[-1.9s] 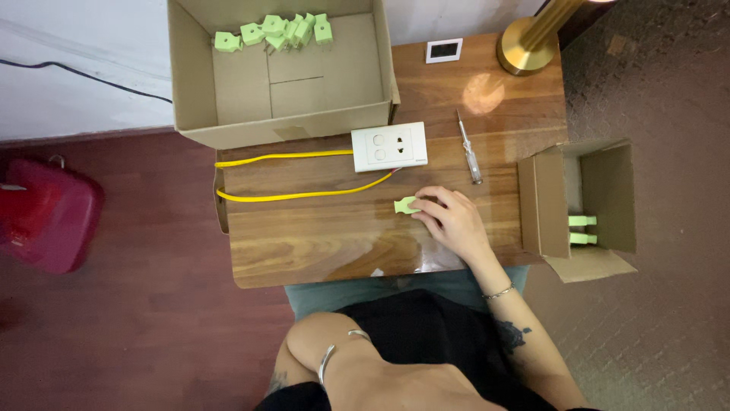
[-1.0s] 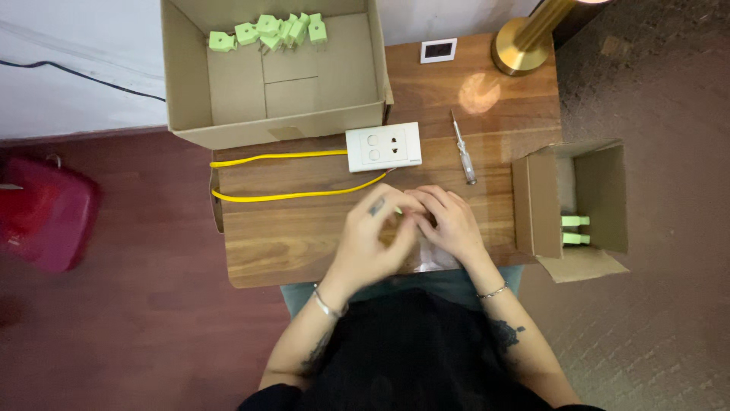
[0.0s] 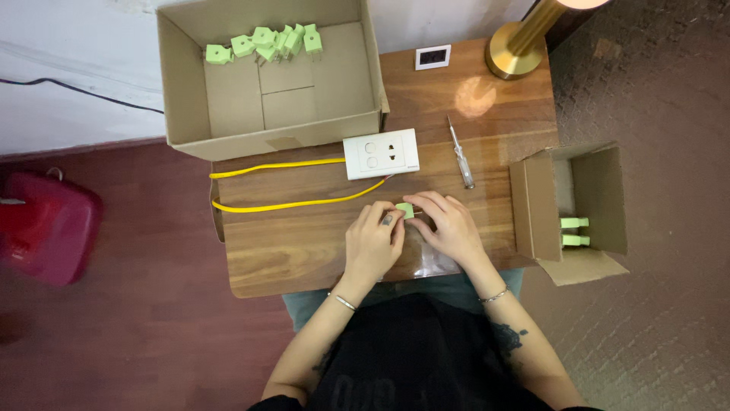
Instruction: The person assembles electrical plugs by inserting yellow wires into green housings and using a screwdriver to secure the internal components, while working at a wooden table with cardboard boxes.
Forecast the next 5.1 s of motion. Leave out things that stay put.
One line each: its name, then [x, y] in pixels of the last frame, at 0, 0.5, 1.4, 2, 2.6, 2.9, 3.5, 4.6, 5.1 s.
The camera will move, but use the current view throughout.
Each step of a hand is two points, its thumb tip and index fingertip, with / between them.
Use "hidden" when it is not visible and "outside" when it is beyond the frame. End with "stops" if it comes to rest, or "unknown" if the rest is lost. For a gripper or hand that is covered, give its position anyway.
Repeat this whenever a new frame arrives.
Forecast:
light green two-pin plug: [405, 210] [406, 211] [401, 207] [401, 194] stops
left hand: [399, 221]/[401, 219] [399, 223]/[400, 215] [396, 219]/[399, 203] [400, 205]/[402, 194] stops
right hand: [407, 219]/[406, 199] [407, 221]/[405, 199] [430, 202]/[423, 185] [418, 198]/[415, 195] [414, 198]/[414, 198] [418, 193]/[416, 194] [403, 196]/[403, 197] [455, 173]/[469, 161] [460, 174]/[472, 173]

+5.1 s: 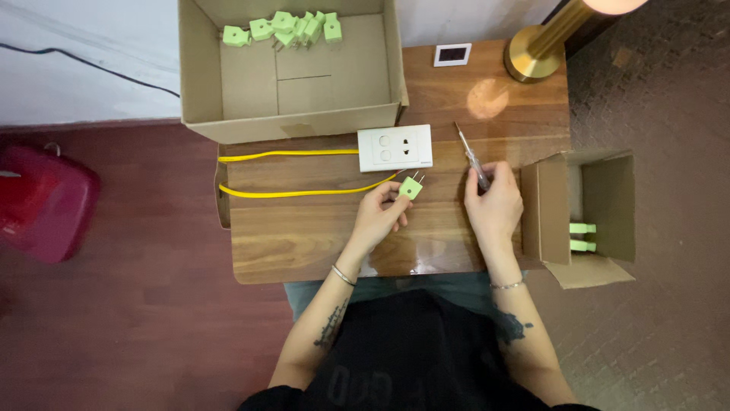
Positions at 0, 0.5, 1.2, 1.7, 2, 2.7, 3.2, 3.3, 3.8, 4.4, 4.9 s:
clear-handled tester screwdriver: [471, 156] [454, 212] [439, 213] stops
right hand: [473, 174]/[485, 174] [458, 224]/[462, 216] [442, 220]/[448, 216] [442, 222]/[447, 216] [440, 221]/[446, 217] [441, 218]/[448, 201] [443, 225]/[446, 222] [442, 225]/[446, 222] [444, 224]/[448, 222] [438, 220]/[447, 208] [444, 218]/[448, 200]

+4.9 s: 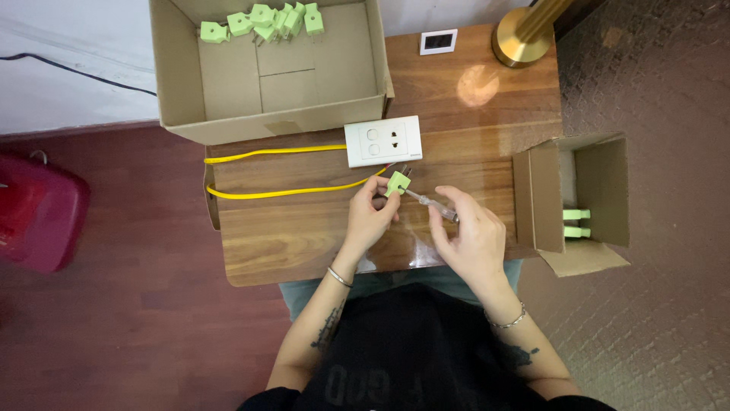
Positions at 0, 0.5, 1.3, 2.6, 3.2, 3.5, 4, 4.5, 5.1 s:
right hand: [435, 210]/[437, 192] [435, 213]/[439, 192] [435, 215]/[435, 206] [434, 210]/[435, 203] [432, 213]/[439, 207] stops

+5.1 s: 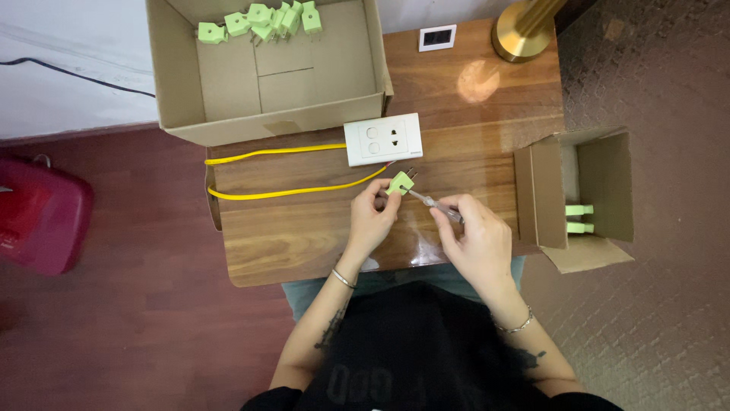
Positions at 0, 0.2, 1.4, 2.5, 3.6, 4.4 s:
light green two-pin plug: [401, 183] [401, 183] [399, 183] [402, 183] [469, 190] hidden
clear-handled tester screwdriver: [433, 204] [434, 205] [429, 203] [470, 176] [450, 158] [450, 158]
left hand: [396, 193]/[397, 185] [397, 194]/[398, 185] [393, 194]/[396, 184] [401, 193]/[397, 185] [475, 200]/[467, 184] [584, 197]/[586, 205]
right hand: [432, 213]/[441, 209] [434, 214]/[441, 208] [428, 210]/[439, 207] [470, 183]/[479, 179] [473, 163]/[476, 155] [483, 163]/[484, 159]

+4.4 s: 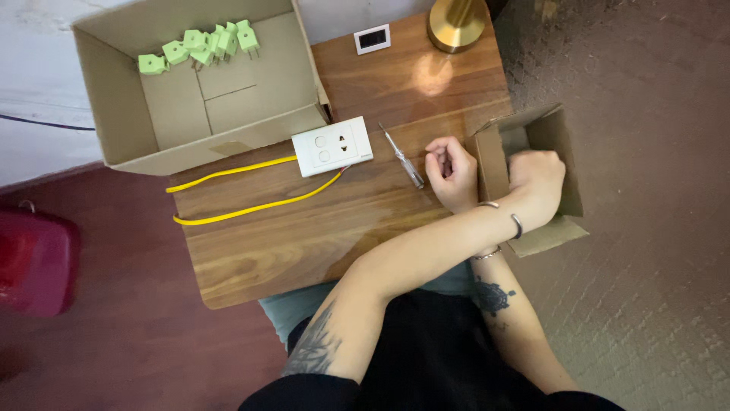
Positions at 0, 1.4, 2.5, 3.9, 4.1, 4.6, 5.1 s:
light green two-pin plug: [195, 40] [195, 40] hidden [350, 187] [358, 194] stops
left hand: [540, 173]/[544, 181] [534, 157]/[536, 160] [197, 55]/[200, 34] [345, 195]/[346, 173] [355, 204]/[351, 185] [361, 205]/[347, 189] [363, 199]/[350, 186]

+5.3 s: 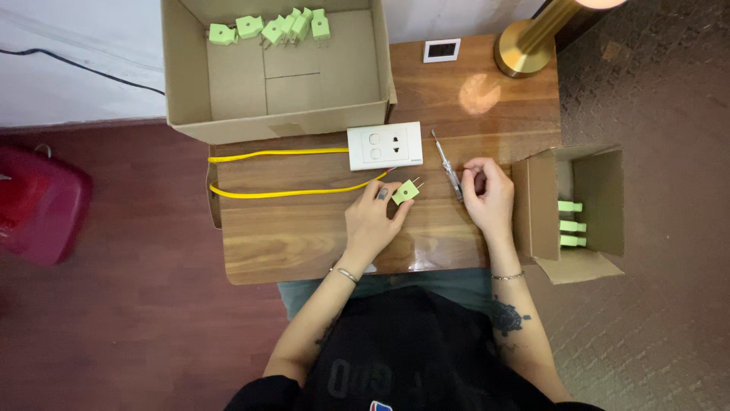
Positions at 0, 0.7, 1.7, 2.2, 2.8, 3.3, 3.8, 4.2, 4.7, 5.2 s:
clear-handled tester screwdriver: [448, 168] [447, 165] [471, 176] [435, 183] [419, 180] [421, 179] [413, 184] [411, 188] [408, 191] [410, 183]
right hand: [468, 173]/[467, 168] [457, 174]/[460, 169] [465, 176]/[476, 174] [424, 185]/[431, 173] [414, 180]/[418, 159] [405, 179]/[415, 166] [400, 186]/[405, 180] [408, 187]/[400, 184] [399, 198]/[404, 180] [409, 189]/[397, 168]

